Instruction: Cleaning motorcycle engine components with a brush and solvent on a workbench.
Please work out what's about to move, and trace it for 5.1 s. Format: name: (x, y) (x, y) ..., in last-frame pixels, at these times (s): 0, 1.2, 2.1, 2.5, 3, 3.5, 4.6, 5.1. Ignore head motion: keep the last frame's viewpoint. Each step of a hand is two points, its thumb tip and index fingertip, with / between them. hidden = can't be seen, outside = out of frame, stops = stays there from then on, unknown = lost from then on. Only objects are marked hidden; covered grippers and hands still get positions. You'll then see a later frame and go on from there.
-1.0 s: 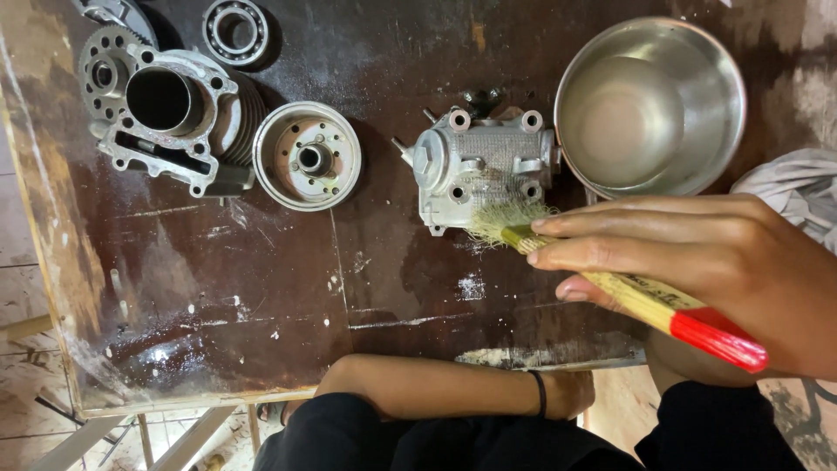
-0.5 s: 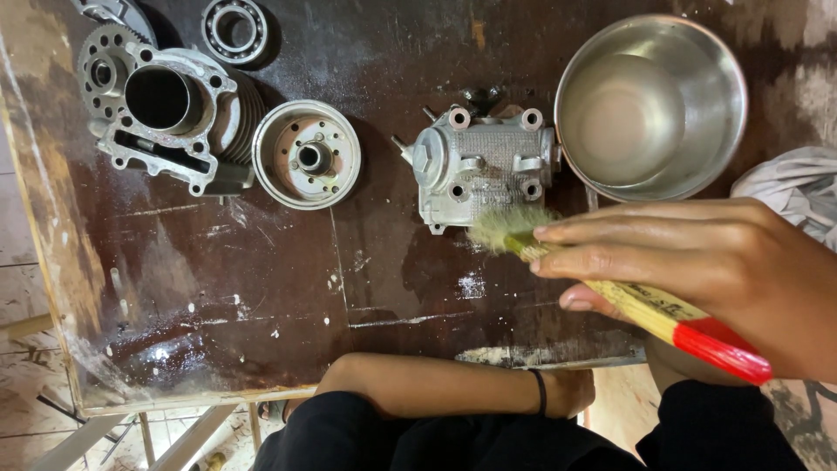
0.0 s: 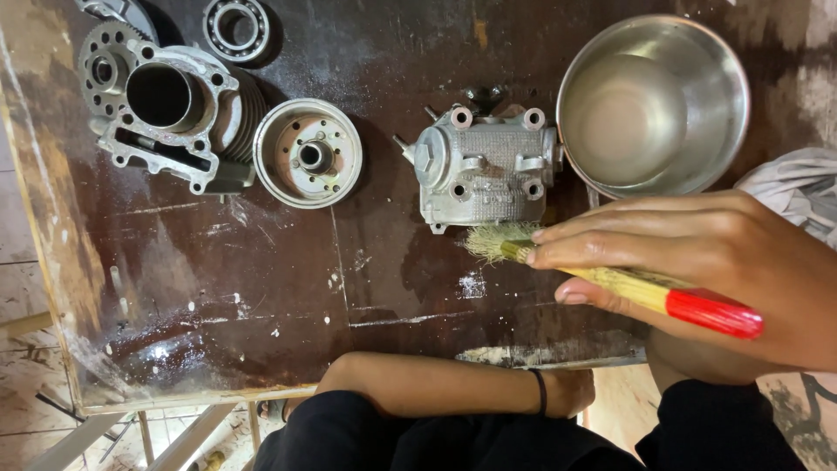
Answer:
yellow paintbrush with red handle tip: (615, 280) (616, 280) (611, 279) (606, 278) (597, 275) (592, 270) (622, 256) (613, 213)
right hand: (581, 306)/(548, 263) (578, 304)/(545, 261) (578, 307)/(545, 262) (574, 310)/(541, 262) (572, 303)/(539, 259) (567, 298)/(540, 257) (582, 278)/(550, 227) (574, 235)/(557, 190)

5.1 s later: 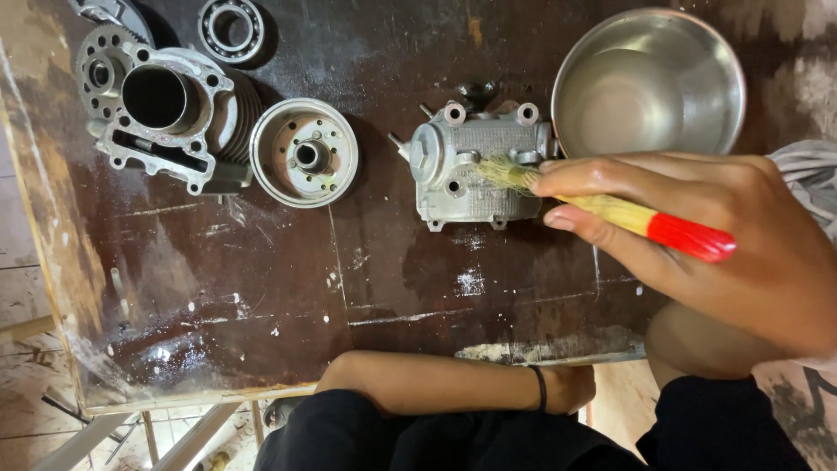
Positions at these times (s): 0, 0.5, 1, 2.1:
yellow paintbrush with red handle tip: (605, 208) (567, 247) (598, 278) (525, 356)
left hand: (565, 403)/(560, 382) (569, 395)/(567, 380) (571, 396)/(569, 383) (602, 393)/(616, 384)
right hand: (567, 230)/(549, 186) (519, 240)/(497, 216) (512, 232)/(526, 214) (503, 299)/(496, 282)

